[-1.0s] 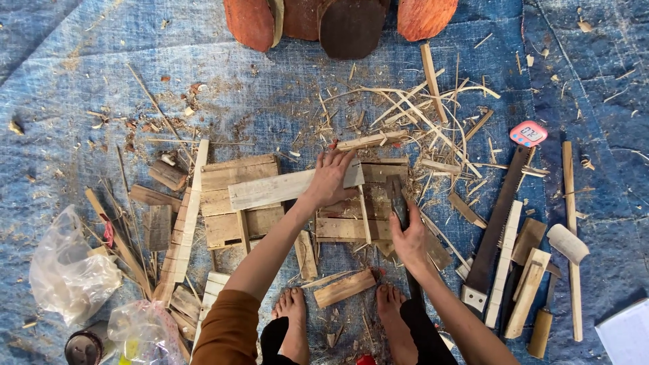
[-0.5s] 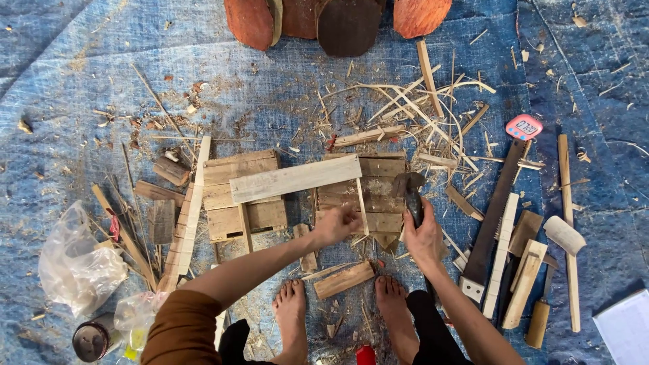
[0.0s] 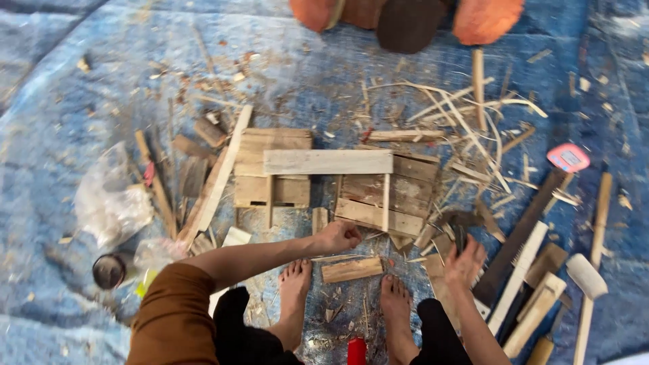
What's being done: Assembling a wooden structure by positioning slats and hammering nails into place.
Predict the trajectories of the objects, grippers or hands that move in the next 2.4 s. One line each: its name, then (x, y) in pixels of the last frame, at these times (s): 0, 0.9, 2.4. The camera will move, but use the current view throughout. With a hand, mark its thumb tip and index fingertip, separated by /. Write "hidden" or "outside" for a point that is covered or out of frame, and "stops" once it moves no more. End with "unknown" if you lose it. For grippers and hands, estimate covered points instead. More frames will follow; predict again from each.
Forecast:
pale wooden slat with two supports: (328, 162) (319, 163) (312, 165)
left hand: (357, 243)/(358, 241) (270, 195)/(263, 189) (371, 164)/(375, 160)
right hand: (454, 244)/(467, 234) (377, 181)/(391, 162) (367, 195)/(374, 166)

